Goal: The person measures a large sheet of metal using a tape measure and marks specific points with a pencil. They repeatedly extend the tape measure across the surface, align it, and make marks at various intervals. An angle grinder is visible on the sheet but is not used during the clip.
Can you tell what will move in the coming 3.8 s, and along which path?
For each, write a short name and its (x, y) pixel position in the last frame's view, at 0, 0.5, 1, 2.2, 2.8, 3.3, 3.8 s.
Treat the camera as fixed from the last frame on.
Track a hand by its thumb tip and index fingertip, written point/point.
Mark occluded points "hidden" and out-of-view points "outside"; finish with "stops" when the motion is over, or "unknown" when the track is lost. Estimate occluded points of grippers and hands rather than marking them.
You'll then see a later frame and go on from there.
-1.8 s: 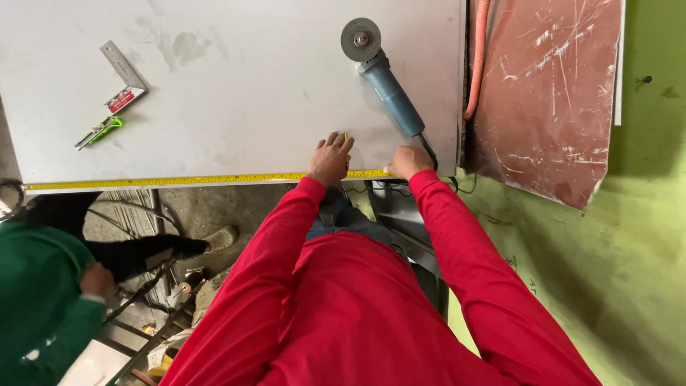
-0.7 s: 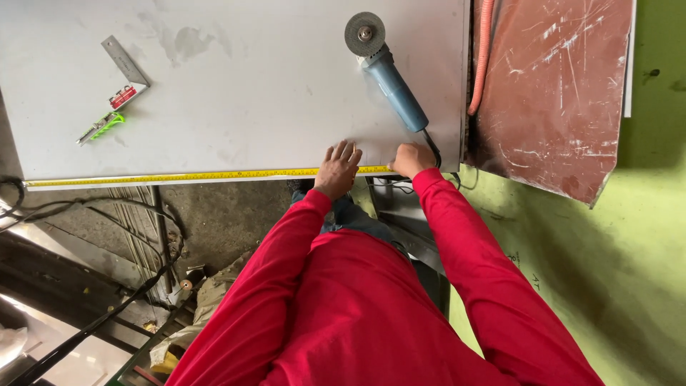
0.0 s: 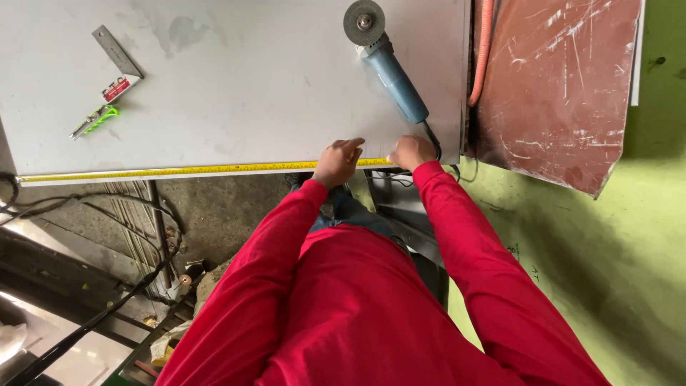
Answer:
left hand: (361, 150)/(365, 141) (362, 158)/(364, 146) (360, 165)/(353, 137) stops

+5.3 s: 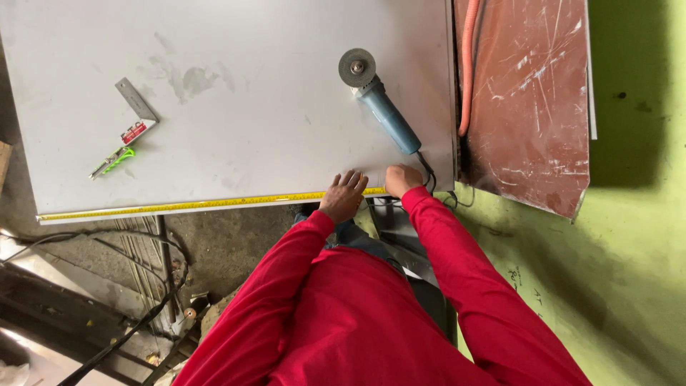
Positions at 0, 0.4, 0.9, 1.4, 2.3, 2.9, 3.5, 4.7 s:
yellow tape measure: (384, 191) (384, 190) (380, 189) (380, 191) (373, 205) (324, 204) (300, 158) (328, 179)
yellow pencil: hidden hidden hidden hidden hidden hidden (286, 158) (346, 160)
left hand: (362, 198)/(368, 177) (355, 203)/(364, 179) (335, 201)/(345, 180) (327, 200)/(339, 183) (332, 205)/(337, 200) (258, 209)/(257, 199) (297, 186)/(306, 147) (321, 192)/(340, 174)
right hand: (394, 180)/(395, 187) (393, 180)/(395, 185) (388, 183)/(390, 186) (384, 182)/(390, 190) (354, 209)/(359, 207) (306, 208)/(312, 200) (292, 152)/(297, 147) (330, 186)/(334, 186)

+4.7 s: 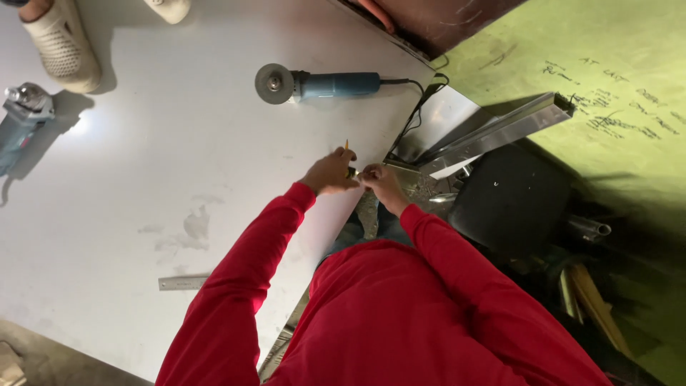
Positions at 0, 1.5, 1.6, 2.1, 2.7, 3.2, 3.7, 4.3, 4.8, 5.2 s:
yellow tape measure: (352, 174) (306, 111) (304, 117) stops
yellow pencil: (346, 147) (319, 103) (328, 125) (372, 171) (382, 154) (382, 156) (373, 151) (361, 146) (360, 147) (346, 132)
left hand: (359, 187)/(354, 160) (324, 133)/(326, 104) (333, 145)/(332, 112) (382, 168)/(384, 160) (381, 167)/(383, 160) (381, 166)/(383, 160) (383, 177)/(378, 172) (369, 160)/(372, 150) (368, 160)/(371, 152) (360, 177)/(353, 181)
right hand: (359, 176)/(360, 173) (385, 150)/(387, 147) stops

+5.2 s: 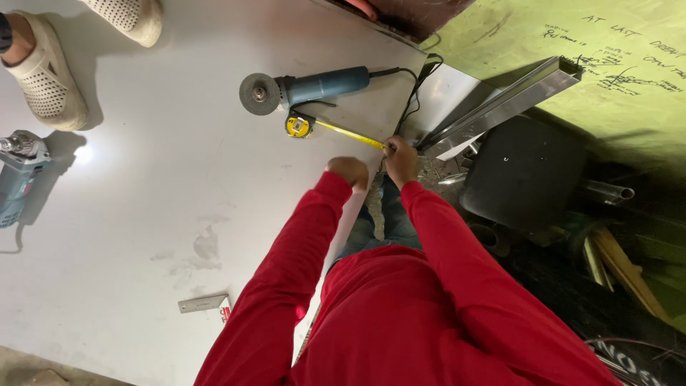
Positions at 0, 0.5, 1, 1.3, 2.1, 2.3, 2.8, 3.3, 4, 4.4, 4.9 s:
yellow tape measure: (299, 125) (299, 126) (300, 182) (291, 270) (339, 360) outside outside outside outside outside (85, 372)
yellow pencil: (340, 136) (320, 119) (298, 169) (279, 256) (319, 359) outside outside outside outside hidden hidden
green utility knife: hidden hidden hidden (247, 343) (247, 343) (247, 343) (248, 340) (234, 301) stops
left hand: (362, 179)/(355, 183) (316, 139)/(324, 127) (312, 190)/(308, 178) (300, 262)/(293, 257) (343, 354)/(327, 351) outside outside outside outside outside outside
right hand: (386, 146)/(384, 144) (386, 149)/(386, 148) (384, 182)/(386, 179) (353, 221)/(355, 216) (345, 319)/(345, 313) (325, 349)/(318, 336) (244, 380)/(232, 385) (217, 367)/(213, 349) outside outside outside

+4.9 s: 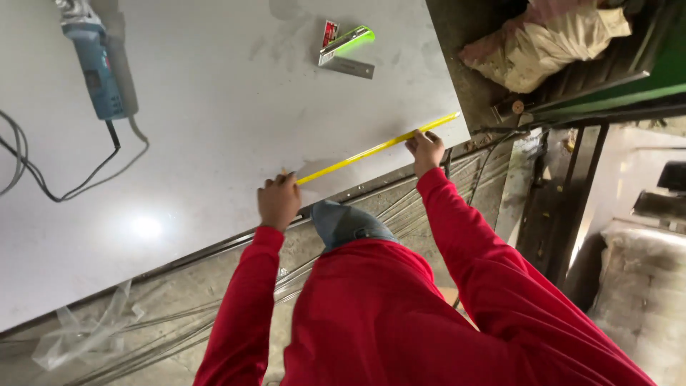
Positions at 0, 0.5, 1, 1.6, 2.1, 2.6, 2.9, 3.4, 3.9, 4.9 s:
yellow tape measure: (292, 183) (268, 179) (247, 192) (108, 245) (6, 286) outside outside outside outside outside
yellow pencil: hidden hidden hidden hidden (2, 274) outside outside outside outside outside
left hand: (294, 185)/(293, 183) (271, 181)/(268, 179) (253, 196)/(248, 190) (122, 246)/(120, 236) (15, 286)/(21, 276) outside outside outside outside outside
right hand: (417, 127)/(428, 132) (403, 129)/(412, 134) (389, 139)/(407, 137) (233, 218)/(233, 198) (148, 255)/(143, 235) (83, 285)/(71, 266) (16, 313)/outside outside outside outside

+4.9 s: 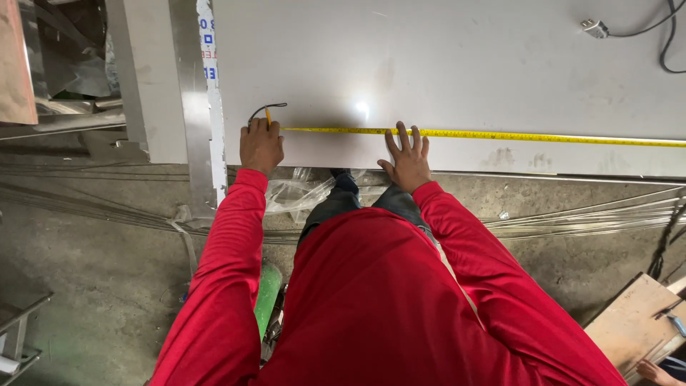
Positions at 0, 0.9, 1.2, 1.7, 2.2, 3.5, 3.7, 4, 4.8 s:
yellow tape measure: (264, 129) (268, 143) stops
yellow pencil: (268, 117) (364, 142) (364, 143) (362, 142) hidden (348, 138) stops
left hand: (282, 136)/(276, 126) (370, 155)/(366, 142) (367, 156)/(367, 146) (365, 157)/(365, 147) (373, 172)/(361, 180) (351, 154)/(350, 141) (351, 154)/(351, 141) (352, 186)/(343, 190) (346, 154)/(346, 144)
right hand: (378, 160)/(386, 132) (371, 171)/(375, 138) (370, 171)/(374, 138) (369, 174)/(373, 137) (369, 172)/(372, 135) (361, 172)/(367, 134) stops

